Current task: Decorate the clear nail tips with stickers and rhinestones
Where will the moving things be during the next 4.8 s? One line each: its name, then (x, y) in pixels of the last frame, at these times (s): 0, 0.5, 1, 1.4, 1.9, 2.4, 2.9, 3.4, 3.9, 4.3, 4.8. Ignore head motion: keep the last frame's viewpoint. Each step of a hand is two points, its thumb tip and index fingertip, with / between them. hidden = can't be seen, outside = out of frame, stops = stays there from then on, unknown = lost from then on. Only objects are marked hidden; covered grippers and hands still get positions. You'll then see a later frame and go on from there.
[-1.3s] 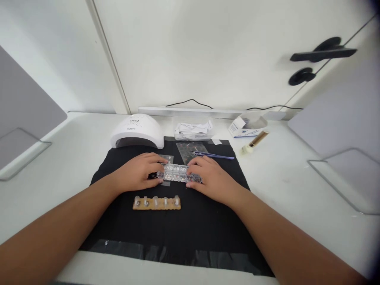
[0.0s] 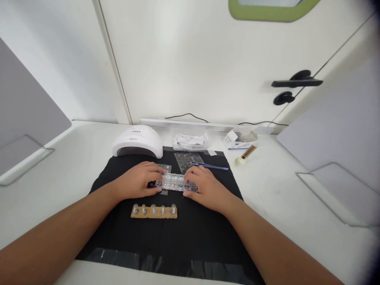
clear rhinestone case: (177, 183) (176, 182) (176, 182) (176, 182) (178, 183) (181, 185) (186, 187) stops
purple tweezers: (210, 166) (210, 166) (207, 168) (208, 163) (200, 165) (189, 170) (191, 164) (194, 163) (196, 160) stops
clear nail sticker sheet: (164, 174) (164, 174) (164, 174) (164, 174) (164, 174) (164, 174) (164, 174) (156, 179) (155, 180) stops
left hand: (160, 188)/(161, 184) (160, 189)/(161, 184) (161, 189)/(159, 185) (161, 189)/(159, 185) (162, 191)/(160, 185) (164, 198)/(166, 184) (163, 188)/(167, 180) (160, 188)/(162, 180) (148, 194)/(156, 167) (149, 192)/(158, 167) (151, 190)/(157, 164)
right hand: (185, 193)/(187, 186) (220, 158)/(221, 166) (211, 169)/(208, 168) (213, 165)/(212, 166) (207, 170)/(199, 169) (200, 178)/(188, 180) (204, 176)/(192, 178) (205, 173)/(193, 175) (207, 172)/(196, 172) stops

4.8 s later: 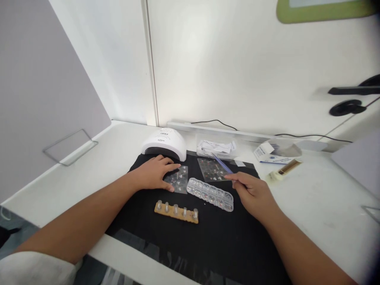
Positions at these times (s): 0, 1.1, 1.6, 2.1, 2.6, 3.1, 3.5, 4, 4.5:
purple tweezers: (224, 167) (228, 165) (234, 171) (242, 177) (259, 184) (255, 180) (258, 174) (274, 179) (243, 181)
clear nail sticker sheet: (176, 179) (178, 172) (178, 172) (178, 174) (178, 172) (178, 173) (178, 174) (177, 173) (177, 171)
left hand: (173, 190)/(181, 166) (174, 180)/(179, 162) (174, 180)/(179, 164) (170, 182)/(178, 165) (171, 179)/(178, 164) (171, 180)/(178, 164) (171, 180)/(178, 165) (172, 179)/(177, 165) (171, 173)/(178, 163)
right hand: (234, 180)/(224, 178) (234, 179)/(224, 176) (240, 189)/(226, 171) (238, 180)/(229, 175) (250, 179)/(241, 178) (251, 175)/(245, 178) (243, 177)/(242, 183) (253, 172)/(245, 170) (231, 174)/(217, 169)

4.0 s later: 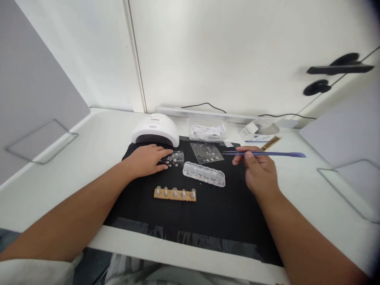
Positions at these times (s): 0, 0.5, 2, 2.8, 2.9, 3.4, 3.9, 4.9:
purple tweezers: (261, 154) (240, 158) (239, 167) (256, 163) (254, 162) (250, 165) (243, 169) (249, 176)
clear nail sticker sheet: (173, 158) (174, 156) (188, 165) (196, 170) (195, 168) (192, 157) (195, 152) (191, 169)
left hand: (167, 165)/(171, 151) (166, 160)/(172, 149) (177, 185)/(186, 159) (177, 174)/(186, 153) (176, 174)/(185, 160) (177, 166)/(180, 158) (176, 165)/(174, 156) (175, 172)/(178, 154)
right hand: (244, 150)/(235, 149) (229, 152)/(213, 149) (226, 163)/(214, 158) (255, 160)/(231, 158) (253, 159)/(231, 158) (249, 161)/(230, 158) (235, 168)/(218, 163) (236, 177)/(217, 170)

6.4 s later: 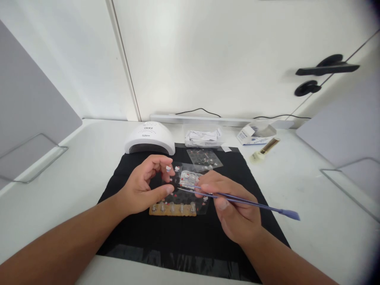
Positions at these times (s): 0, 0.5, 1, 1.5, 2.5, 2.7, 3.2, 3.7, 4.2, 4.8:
purple tweezers: (235, 199) (234, 202) (234, 202) (244, 205) (246, 209) (245, 209) (243, 208) stops
clear nail sticker sheet: (186, 188) (185, 190) (184, 188) (183, 195) (186, 204) (185, 204) (185, 205) (184, 208) (181, 210) (180, 209)
left hand: (172, 188)/(173, 163) (171, 186)/(175, 168) (171, 183)/(175, 170) (174, 186)/(180, 179) (178, 196)/(185, 192) (178, 197)/(185, 194) (177, 197)/(186, 194) (177, 197)/(185, 193) (177, 196)/(185, 190) (174, 193)/(182, 180)
right hand: (218, 199)/(204, 188) (217, 204)/(201, 195) (217, 204)/(202, 194) (227, 202)/(216, 193) (228, 210)/(215, 201) (229, 209)/(215, 201) (230, 209)/(214, 204) (228, 206)/(214, 200) (225, 201)/(214, 198) (226, 201)/(214, 198)

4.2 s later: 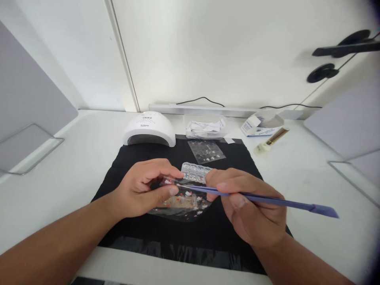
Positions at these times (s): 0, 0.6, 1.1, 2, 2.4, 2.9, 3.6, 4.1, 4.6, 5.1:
purple tweezers: (252, 197) (255, 198) (255, 196) (235, 187) (234, 186) (236, 181) (230, 170) (226, 170) (252, 179) (233, 178)
clear nail sticker sheet: (182, 202) (180, 202) (161, 157) (163, 163) stops
small white nail sticker: hidden (181, 187) (178, 185) (175, 194) (176, 194) (179, 191) (186, 188) (185, 192) (190, 199) (194, 203)
left hand: (177, 188)/(186, 181) (174, 185)/(182, 169) (155, 143)/(152, 143) (153, 147)/(153, 145) (155, 158)/(159, 157) (154, 189)/(173, 176) (151, 204)/(155, 199) (151, 203)/(155, 198) (158, 213)/(161, 196) (167, 206)/(175, 186)
right hand: (231, 193)/(219, 189) (233, 192)/(219, 189) (229, 187)/(220, 185) (210, 184)/(205, 179) (208, 182)/(205, 180) (214, 176)/(213, 176) (217, 169)/(215, 166) (212, 170)/(212, 169) (230, 175)/(230, 173) (218, 179)/(216, 179)

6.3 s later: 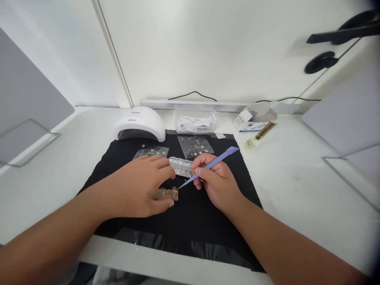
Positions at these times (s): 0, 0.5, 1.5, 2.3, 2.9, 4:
left hand: (167, 197)/(171, 182) (170, 196)/(171, 190) (172, 196)/(170, 193) (172, 196)/(170, 192) (168, 197)/(171, 193) (165, 197)/(176, 199)

